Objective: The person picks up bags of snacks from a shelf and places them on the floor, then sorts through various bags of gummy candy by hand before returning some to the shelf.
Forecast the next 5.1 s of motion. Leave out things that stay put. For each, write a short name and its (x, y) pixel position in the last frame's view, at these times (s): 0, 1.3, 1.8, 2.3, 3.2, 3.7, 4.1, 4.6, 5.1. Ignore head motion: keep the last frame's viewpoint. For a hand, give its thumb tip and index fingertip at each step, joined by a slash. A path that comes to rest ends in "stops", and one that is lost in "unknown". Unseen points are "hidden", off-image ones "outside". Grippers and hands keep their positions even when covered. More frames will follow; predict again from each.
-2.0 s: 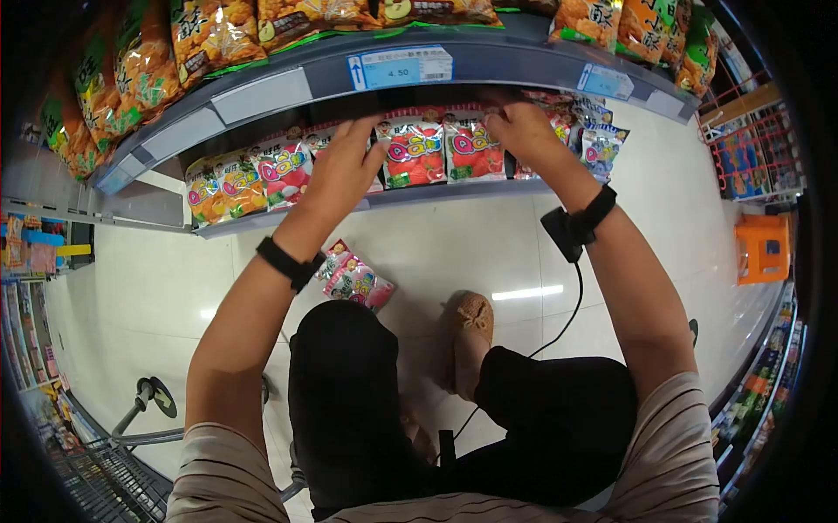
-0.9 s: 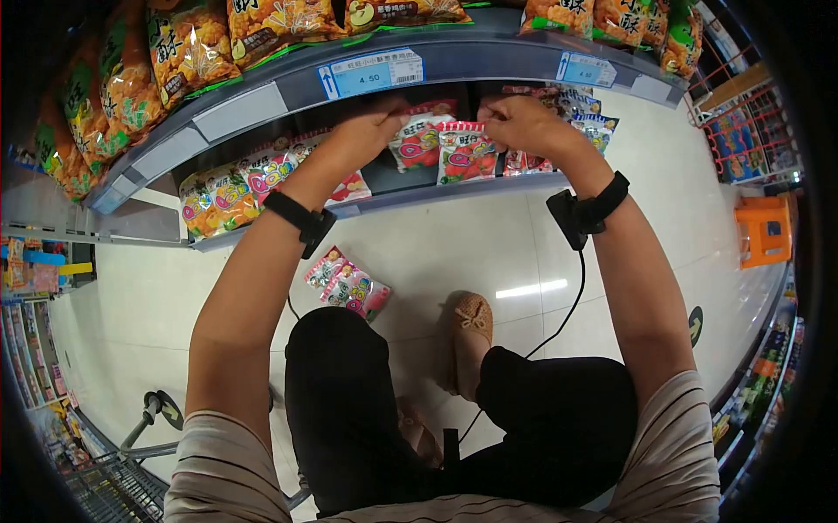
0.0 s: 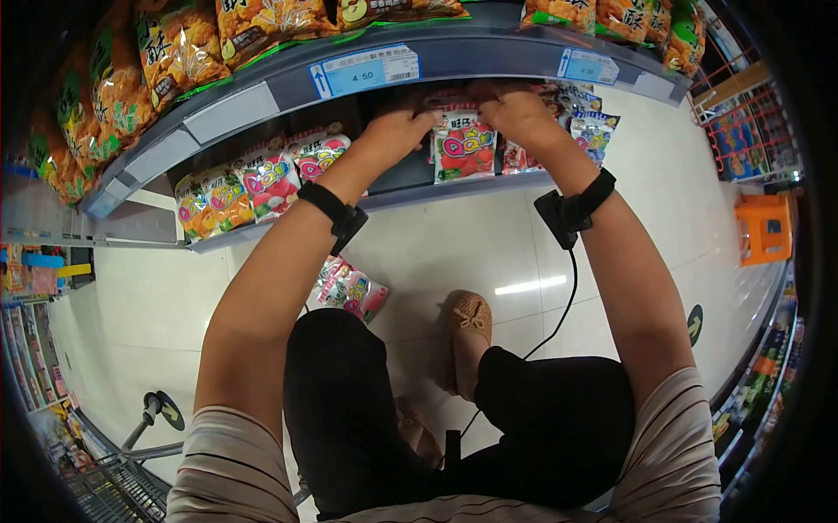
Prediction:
red and white lychee gummy bag: (270, 184) (270, 184) (268, 185) (264, 184) (262, 187) (255, 188) (294, 176) (309, 173) (260, 181)
red and white lychee gummy bag: (322, 158) (289, 182) (297, 181) (299, 176) (310, 176) (311, 173) (332, 165) (334, 161) (284, 166)
left hand: (447, 115)/(424, 126) (241, 211)/(239, 205) (240, 192)/(237, 185) (240, 186)/(243, 186) (246, 185)/(250, 197) (235, 189)/(240, 202) (270, 170)/(274, 181) (300, 174)/(304, 181) (260, 186)/(259, 189)
right hand: (483, 103)/(475, 91) (347, 172)/(351, 169) (348, 170)/(352, 161) (344, 166)/(347, 158) (348, 165)/(350, 163) (348, 166)/(350, 163) (351, 165)/(349, 164) (341, 173)/(345, 169) (299, 182)/(298, 169)

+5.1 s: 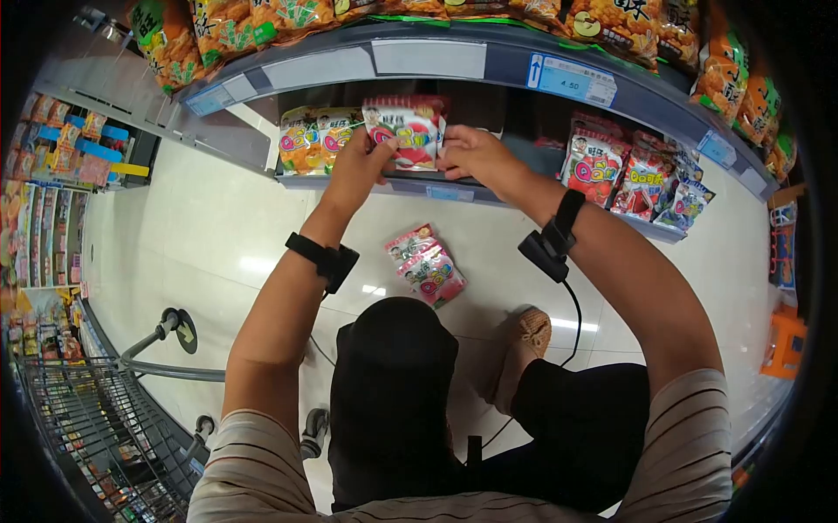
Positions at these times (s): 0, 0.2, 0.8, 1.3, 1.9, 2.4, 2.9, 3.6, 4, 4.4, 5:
pink peach gummy bag: (431, 273) (431, 273) (431, 273) (433, 267) (440, 218) (463, 195) (480, 176) (500, 148) (502, 148) (547, 164) (534, 171)
left hand: (397, 141)/(390, 143) (385, 146)/(369, 129) (404, 268)/(397, 263) (415, 274)/(404, 266) (413, 186)/(414, 190) (423, 167)/(433, 173) (417, 200)/(422, 205) (378, 240)/(366, 230) (383, 246)/(379, 249) (397, 210)/(398, 216) (493, 130)/(491, 139)
right hand: (440, 151)/(436, 139) (439, 152)/(436, 141) (478, 171)/(470, 173) (488, 170)/(479, 173) (475, 165)/(459, 189) (489, 182)/(473, 180) (509, 168)/(495, 165) (526, 139)/(514, 134) (530, 139)/(517, 136) (529, 139)/(503, 150) (526, 150)/(482, 174)

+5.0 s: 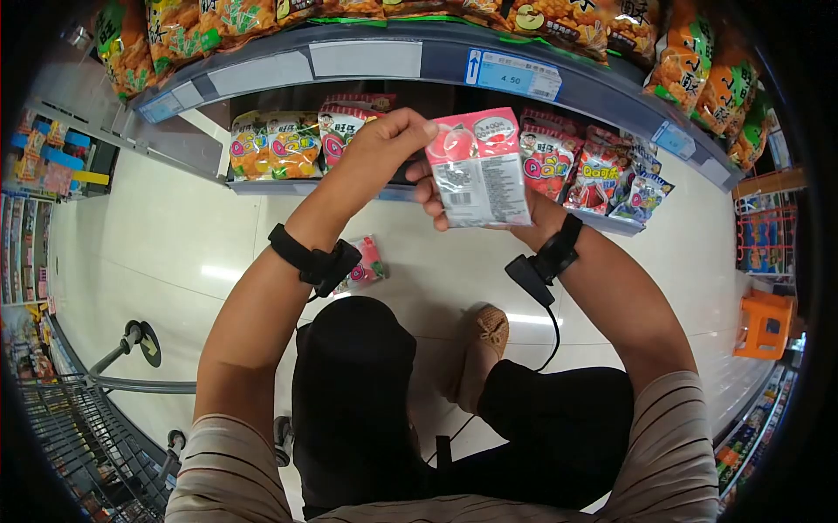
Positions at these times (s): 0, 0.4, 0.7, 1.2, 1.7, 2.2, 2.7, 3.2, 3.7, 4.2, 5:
pink peach gummy bag: (477, 169) (448, 162) (449, 157) (473, 158) (464, 167) (442, 141) (445, 137) (432, 147) (450, 105) stops
pink peach gummy bag: (363, 263) (363, 263) (363, 263) (363, 263) (363, 263) (363, 263) (363, 263) (350, 263) (353, 263) (360, 242) (402, 122)
left hand: (434, 129)/(433, 138) (412, 118)/(411, 132) (411, 118)/(409, 133) (424, 125)/(410, 128) (420, 148)/(421, 151) (424, 160)/(419, 160) (365, 190)/(364, 182) (323, 238)/(314, 237) (338, 252)/(333, 255) (357, 219)/(354, 215) (404, 151)/(400, 134)
right hand: (469, 147)/(424, 173) (453, 143)/(411, 166) (453, 138)/(409, 166) (460, 159)/(433, 166) (465, 145)/(452, 152) (472, 139)/(465, 138) (472, 145)/(468, 147) (468, 146)/(465, 148) (480, 149)/(481, 138) (415, 221)/(404, 196) (426, 162)/(425, 150)

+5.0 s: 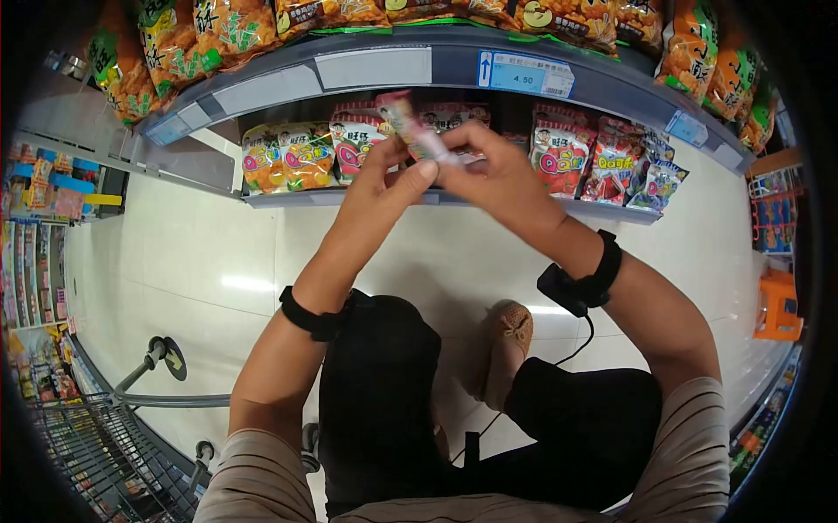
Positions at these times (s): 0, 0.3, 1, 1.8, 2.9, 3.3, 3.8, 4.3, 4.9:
pink peach gummy bag: (416, 132) (384, 157) (444, 150) (463, 150) stops
left hand: (421, 160)/(414, 141) (383, 150)/(414, 143) (467, 162)/(443, 137) (439, 154)/(422, 157) (456, 152)/(438, 134) (454, 153)/(435, 140) (293, 155)/(299, 158) (360, 168)/(341, 159) (366, 167)/(344, 167)
right hand: (443, 168)/(441, 155) (465, 145)/(453, 148) (456, 158)/(444, 139) (479, 136)/(476, 139) (486, 144)/(491, 136) (501, 144)/(508, 118) (423, 209)/(407, 195) (420, 203)/(406, 191) (422, 203)/(407, 177)

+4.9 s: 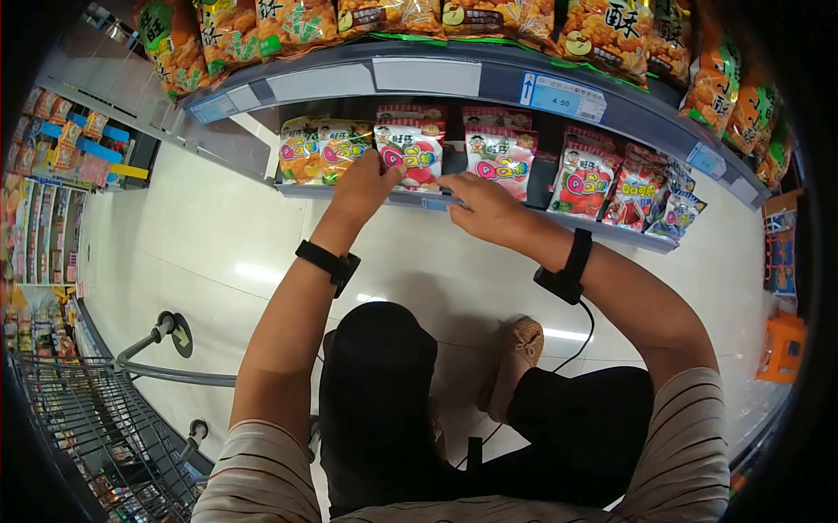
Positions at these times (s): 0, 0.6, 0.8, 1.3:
left hand: (403, 169)/(380, 167) (337, 170)/(319, 157) (341, 171)/(322, 155) (364, 175)/(354, 160)
right hand: (453, 208)/(441, 183) (458, 208)/(447, 190) (461, 212)/(451, 195) (470, 210)/(459, 187)

